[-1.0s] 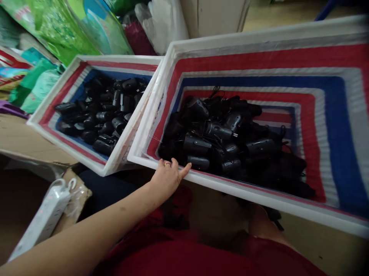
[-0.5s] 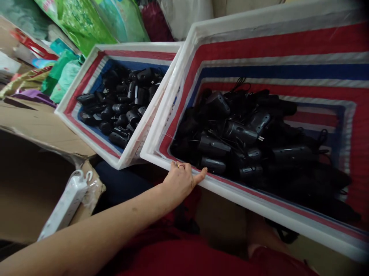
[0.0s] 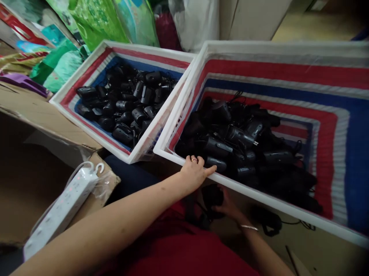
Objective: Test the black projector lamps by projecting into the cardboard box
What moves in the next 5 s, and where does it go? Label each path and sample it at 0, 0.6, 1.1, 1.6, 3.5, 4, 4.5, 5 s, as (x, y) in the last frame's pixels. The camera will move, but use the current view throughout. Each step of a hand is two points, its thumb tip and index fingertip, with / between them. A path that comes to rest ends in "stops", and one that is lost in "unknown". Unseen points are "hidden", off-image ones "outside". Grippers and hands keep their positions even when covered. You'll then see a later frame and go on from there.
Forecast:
black projector lamp: hidden (122, 198) (51, 196) outside (6, 200) (31, 203) (17, 213) (60, 223)
left hand: (200, 172)/(214, 164) (96, 207)/(119, 183) outside/(50, 186) outside outside (18, 233)/(11, 223) (26, 233)/(24, 227) (72, 227)/(79, 215)

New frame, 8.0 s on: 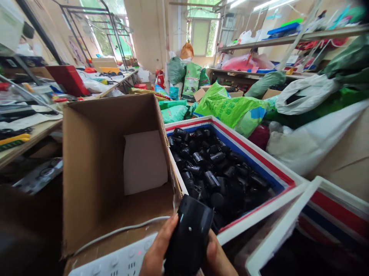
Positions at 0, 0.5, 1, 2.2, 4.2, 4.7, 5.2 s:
black projector lamp: (189, 234) (177, 233) (169, 222) (113, 215) (118, 223) (137, 220) (160, 238)
right hand: (209, 248)/(189, 217) (182, 240)/(186, 208) (173, 260)/(179, 223) (165, 245)/(163, 240) unknown

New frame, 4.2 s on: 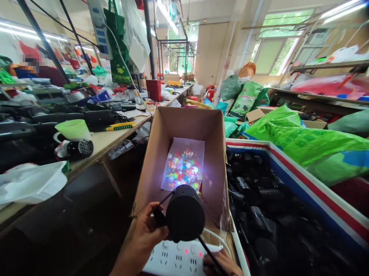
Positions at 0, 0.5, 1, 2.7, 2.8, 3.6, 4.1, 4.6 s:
black projector lamp: (184, 213) (196, 220) (219, 251) (195, 237) (184, 222) (220, 251) outside outside
small mallet with yellow tip: hidden hidden hidden hidden hidden (274, 248) outside outside
left hand: (167, 225)/(160, 208) (180, 240)/(177, 224) outside/(208, 258) (201, 266)/(203, 251) (188, 244)/(194, 232) outside/(222, 265) outside outside

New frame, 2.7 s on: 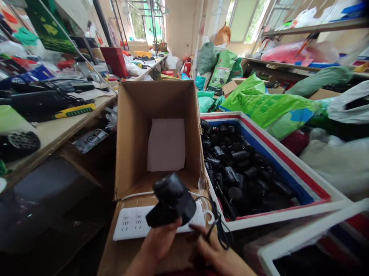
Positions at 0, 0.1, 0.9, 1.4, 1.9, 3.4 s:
black projector lamp: (173, 199) (162, 191) (194, 203) (273, 265) outside (229, 211)
small mallet with yellow tip: hidden hidden (238, 191) outside outside hidden
left hand: (178, 218)/(181, 207) (166, 206)/(172, 196) (187, 232)/(196, 213) outside/(262, 258) outside/(266, 271) (238, 236)/(228, 214)
right hand: (199, 265)/(193, 246) (210, 270)/(205, 253) (245, 205)/(243, 205) outside outside (264, 224)/(270, 197)

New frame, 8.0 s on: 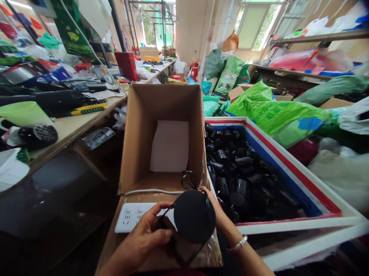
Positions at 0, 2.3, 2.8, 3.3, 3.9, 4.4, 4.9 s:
black projector lamp: (193, 216) (171, 196) (171, 196) (179, 197) (189, 204) (203, 207) (206, 231)
left hand: (171, 231)/(172, 206) (152, 204)/(152, 187) (151, 205)/(151, 188) (159, 212)/(163, 193) (167, 219)/(179, 200) (190, 228)/(179, 189) (201, 271)/(199, 201)

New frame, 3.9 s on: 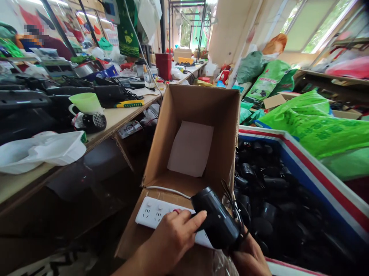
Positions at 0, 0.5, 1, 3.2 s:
black projector lamp: (216, 219) (232, 228) (237, 260) hidden
left hand: (191, 229)/(206, 213) (218, 249)/(208, 200) outside/(233, 222) (230, 217)/(228, 193)
right hand: (236, 243)/(229, 217) (253, 260)/(239, 238) (261, 269)/(242, 263) (253, 197)/(263, 186)

